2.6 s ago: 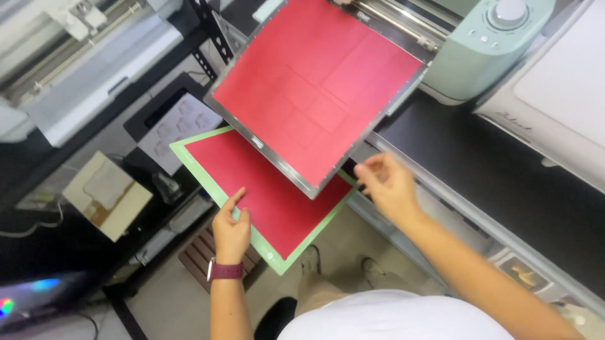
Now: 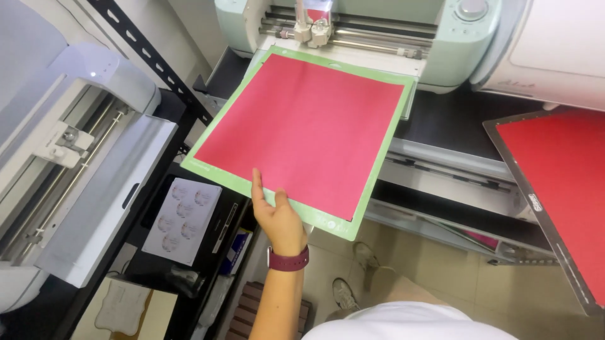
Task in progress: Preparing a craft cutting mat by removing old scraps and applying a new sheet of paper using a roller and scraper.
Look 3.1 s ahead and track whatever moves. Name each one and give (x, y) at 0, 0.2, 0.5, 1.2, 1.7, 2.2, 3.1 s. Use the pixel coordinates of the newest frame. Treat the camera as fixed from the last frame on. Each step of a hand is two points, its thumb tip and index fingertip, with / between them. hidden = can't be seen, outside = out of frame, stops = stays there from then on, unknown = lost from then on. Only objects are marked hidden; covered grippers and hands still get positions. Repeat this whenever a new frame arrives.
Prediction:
green cutting mat with red sheet: (301, 137) (302, 136) (298, 133) (299, 135) (315, 134) (315, 140) (339, 136)
left hand: (283, 193)/(254, 170) (281, 186)/(252, 165) (280, 177)/(250, 155) (290, 172)/(260, 149) (310, 176)/(283, 152) (318, 184)/(321, 183) (305, 198)/(329, 207)

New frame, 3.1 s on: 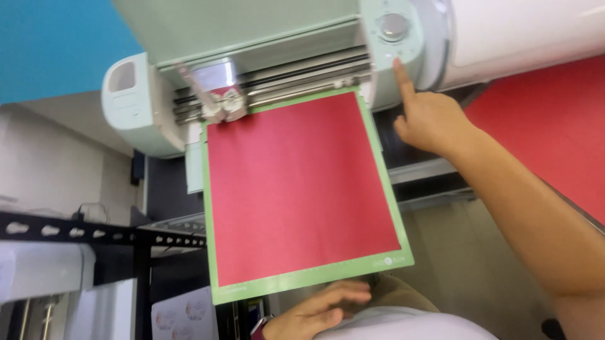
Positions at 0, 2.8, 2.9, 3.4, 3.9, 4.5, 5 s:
left hand: (341, 315)/(366, 301) (399, 113)/(365, 89) (397, 114)/(384, 67) (396, 117)/(399, 57) (396, 111)/(390, 58) (387, 123)/(402, 67) (471, 150)/(470, 88)
right hand: (402, 122)/(399, 63) outside outside outside (516, 338)/(517, 313) (497, 335)/(495, 314) (598, 280)/(579, 273)

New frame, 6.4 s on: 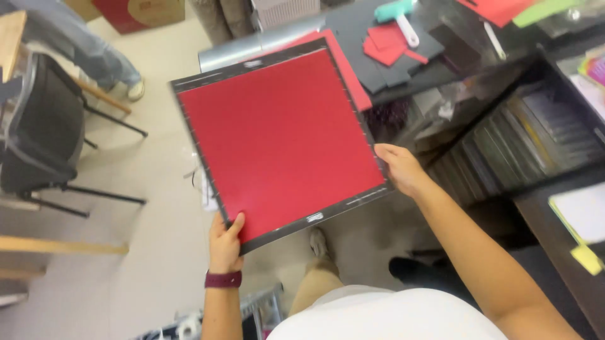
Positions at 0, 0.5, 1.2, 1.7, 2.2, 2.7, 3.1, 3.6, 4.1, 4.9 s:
black cutting mat with red sheet: (282, 144) (247, 77) (256, 105) (246, 114) (254, 102) (256, 92) (248, 77) (249, 68) outside (270, 6)
teal roller with white handle: (401, 17) (401, 17) (401, 17) (401, 17) (401, 17) (401, 17) (401, 17) (401, 17) (401, 17) outside
stack of red and pink sheets: (340, 71) (317, 39) (313, 41) (310, 51) stops
left hand: (241, 210)/(235, 198) (218, 126)/(214, 119) (226, 128)/(224, 136) (217, 141)/(210, 150) (224, 150)/(204, 152) (220, 155)/(217, 159) (221, 138)/(216, 142) (226, 116)/(217, 106) (218, 20)/(214, 25) (290, 16)/(292, 19)
right hand: (371, 147)/(365, 144) (319, 107)/(315, 73) (319, 65)/(320, 45) (335, 27)/(336, 26) (337, 22)/(335, 22) (305, 34)/(301, 31) (178, 95)/(174, 97) (289, 59)/(281, 56) (232, 17)/outside (394, 14)/outside

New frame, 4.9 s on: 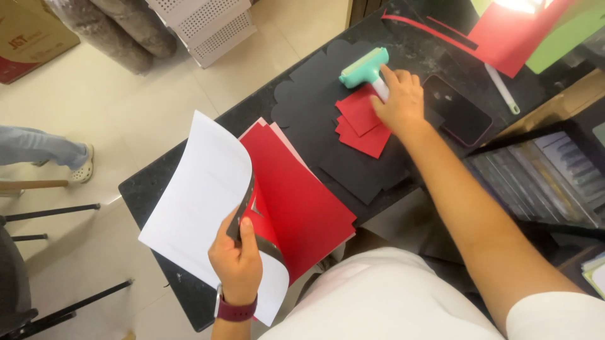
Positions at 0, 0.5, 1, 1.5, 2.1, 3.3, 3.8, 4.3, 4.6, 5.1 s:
black cutting mat with red sheet: (210, 203) (195, 187) (226, 175) (226, 178) (218, 180) (231, 180) (254, 169) (245, 168) (241, 171) (205, 184)
teal roller with white handle: (372, 76) (420, 33) (412, 55) stops
long red paper rectangle: hidden hidden hidden (302, 175) (298, 181) (316, 182) (312, 207) (312, 179) (310, 178) (315, 182)
left hand: (245, 221)/(247, 209) (220, 240)/(219, 226) (273, 210)/(278, 204) (274, 212)/(280, 206) (255, 213)/(259, 207) (301, 204)/(289, 188) (286, 228)/(286, 217) (270, 204)/(269, 208) (262, 201)/(261, 208) (231, 197)/(234, 202)
right hand: (370, 99)/(378, 71) (431, 50)/(429, 26) (275, 208)/(283, 152) (302, 197)/(301, 204) (291, 206)/(301, 214) (290, 211)/(287, 197) (299, 199)/(295, 186) (292, 201)/(292, 186) (289, 202)/(289, 187) (303, 206)/(300, 196)

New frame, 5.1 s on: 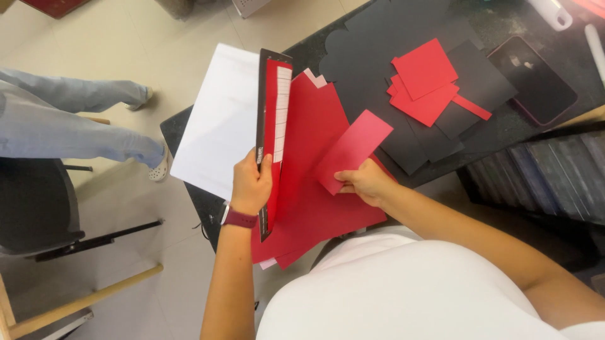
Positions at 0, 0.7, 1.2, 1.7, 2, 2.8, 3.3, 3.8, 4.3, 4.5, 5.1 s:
black cutting mat with red sheet: (244, 137) (40, 187) (111, 161) (259, 131) (265, 135) (135, 167) (230, 155) (271, 156) (277, 166) (277, 169) (273, 169)
long red paper rectangle: (354, 151) (435, 79) stops
small red paper piece: hidden hidden (253, 195) (324, 155) (328, 153) (420, 73) stops
left hand: (269, 154)/(271, 159) (59, 287)/(75, 308) (187, 223)/(185, 205) (283, 137)/(287, 138) (285, 137)/(288, 140) (144, 235)/(150, 240) (200, 190)/(205, 174) (252, 172)/(254, 163) (255, 185)/(257, 171) (252, 186)/(256, 173) (240, 183)/(246, 171)
right hand: (336, 175)/(334, 164) (389, 126)/(375, 80) (227, 229)/(207, 160) (320, 144)/(321, 160) (331, 142)/(332, 158) (291, 143)/(287, 116) (265, 128)/(250, 124) (299, 134)/(291, 144) (294, 135)/(283, 138) (300, 124)/(292, 141) (310, 117)/(301, 136)

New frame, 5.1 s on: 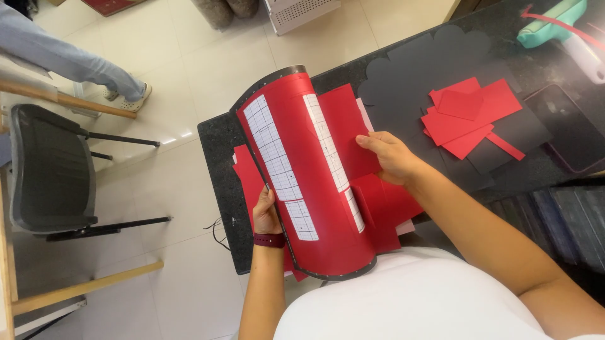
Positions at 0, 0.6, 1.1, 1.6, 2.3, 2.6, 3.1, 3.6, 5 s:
black cutting mat with red sheet: (304, 178) (293, 161) (300, 118) (322, 178) (216, 202) (274, 178) (309, 172) (285, 180) (268, 151)
large red paper square: (344, 130) (331, 110) (294, 54) (295, 152) (223, 139) (309, 125) (363, 138) (348, 141) (485, 88)
left hand: (271, 187)/(277, 176) (265, 182)/(268, 166) (243, 222)/(240, 197) (243, 220)/(255, 205) (179, 140)/(203, 138) (282, 117)/(271, 138) (348, 135)/(342, 142) (274, 136)/(277, 139) (133, 208)/(173, 173)
right hand: (354, 132)/(342, 149) (337, 157)/(330, 150) (370, 92)/(330, 67) (334, 149)/(313, 149) (254, 143)/(240, 80) (296, 123)/(282, 113) (356, 136)/(350, 135) (362, 137)/(353, 133) (352, 111)/(346, 110)

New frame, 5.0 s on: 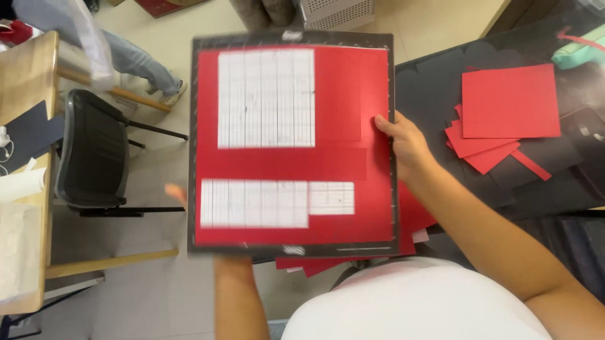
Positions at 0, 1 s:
black cutting mat with red sheet: (293, 146) (311, 141)
left hand: (172, 180)/(210, 153) (292, 192)/(288, 172)
right hand: (377, 115)/(371, 114) (360, 142)/(330, 161)

